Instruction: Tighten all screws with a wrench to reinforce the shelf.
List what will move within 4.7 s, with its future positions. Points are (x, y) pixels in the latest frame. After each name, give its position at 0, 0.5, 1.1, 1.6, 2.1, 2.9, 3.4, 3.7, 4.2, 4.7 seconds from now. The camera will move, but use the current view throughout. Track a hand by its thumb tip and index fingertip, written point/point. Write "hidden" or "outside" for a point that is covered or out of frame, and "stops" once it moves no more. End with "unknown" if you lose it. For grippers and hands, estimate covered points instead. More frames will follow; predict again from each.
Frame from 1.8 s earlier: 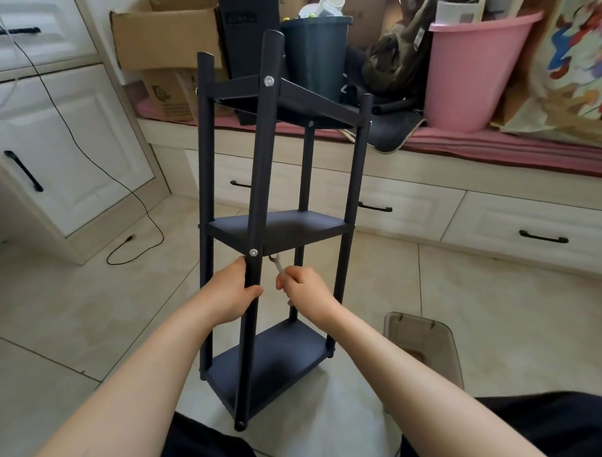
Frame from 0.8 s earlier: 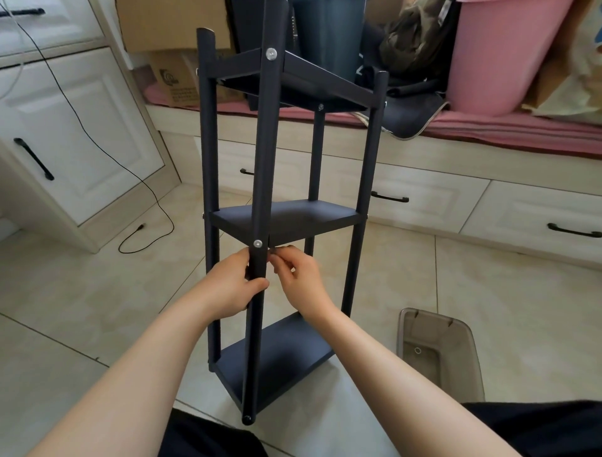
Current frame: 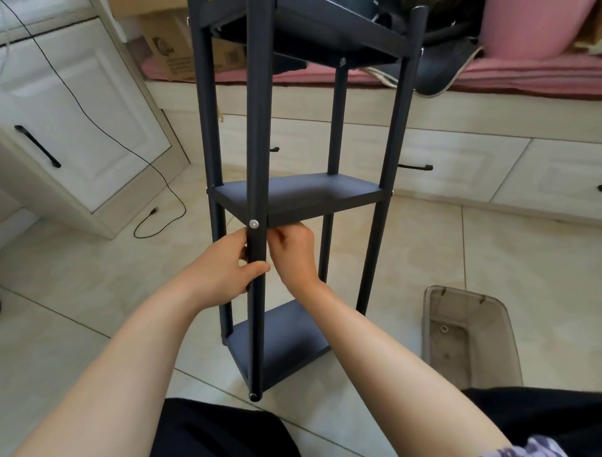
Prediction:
black three-tier shelf: (293, 198) (296, 199) (290, 199) (289, 198) (296, 197) (312, 199) (306, 199) (304, 199) (302, 197) (299, 195)
small silver wrench: (285, 237) (285, 239) (275, 234) (273, 231) (282, 235) (294, 242) (284, 237) (285, 235) (276, 235) hidden
right hand: (271, 227)/(267, 239) (286, 250)/(274, 257) (280, 234)/(269, 248) (276, 235)/(267, 234) (269, 230)/(264, 236) (294, 253)/(282, 258) (289, 239)/(277, 252) (287, 236)/(277, 237) (273, 238)/(270, 233) (266, 231)/(259, 236)

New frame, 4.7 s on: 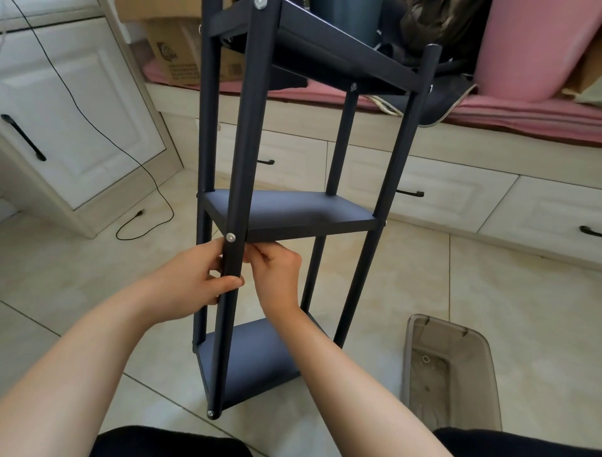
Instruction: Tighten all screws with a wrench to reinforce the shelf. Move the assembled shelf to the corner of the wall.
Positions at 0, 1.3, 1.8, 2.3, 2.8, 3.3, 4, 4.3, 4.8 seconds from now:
black three-tier shelf: (287, 213) (293, 215) (304, 218) (300, 219) (281, 229) (287, 229) (299, 236) (290, 241) (289, 258)
small silver wrench: hidden (443, 327) (441, 346) (413, 374) stops
left hand: (240, 278)/(244, 261) (296, 284)/(291, 262) (315, 290)/(306, 274) (306, 293)/(298, 277) (245, 314)/(244, 298) (203, 302)/(210, 291) (218, 291)/(217, 291) (209, 290)/(207, 290) (196, 273)/(205, 256)
right hand: (250, 246)/(242, 251) (467, 339)/(465, 349) (456, 357)/(458, 365) (444, 333)/(448, 349) (394, 221)/(403, 216) (395, 198)/(400, 190) (395, 202)/(400, 197) (381, 211)/(383, 195) (402, 227)/(396, 210)

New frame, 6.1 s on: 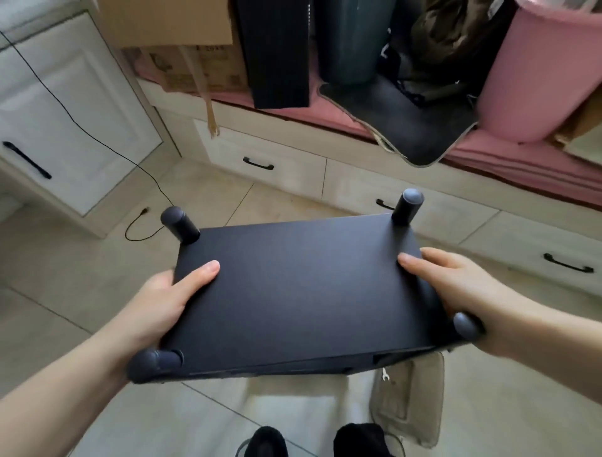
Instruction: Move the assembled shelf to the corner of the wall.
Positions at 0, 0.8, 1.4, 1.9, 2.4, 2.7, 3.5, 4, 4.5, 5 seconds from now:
black three-tier shelf: (303, 302) hidden hidden hidden hidden hidden outside outside outside outside
left hand: (216, 262)/(221, 276) outside unknown

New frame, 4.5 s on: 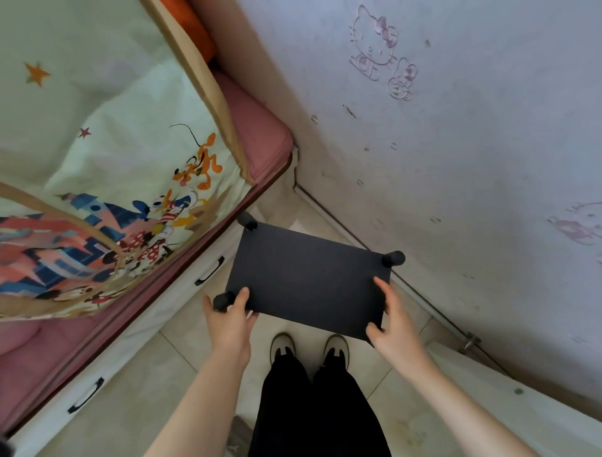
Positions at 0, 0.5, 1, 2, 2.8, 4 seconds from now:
black three-tier shelf: (309, 281) (304, 281) (320, 256) (344, 224) (344, 223) (323, 188)
left hand: (245, 291)/(216, 292) (289, 305)/(275, 303) (303, 277)/(290, 269) (249, 196)/(235, 182) (290, 197)/(288, 185) (272, 145)/(270, 145)
right hand: (369, 325)/(373, 279) (335, 258)/(331, 235) (337, 236)/(349, 222) (420, 244)/(429, 241) (390, 276)/(396, 256) (366, 249)/(375, 226)

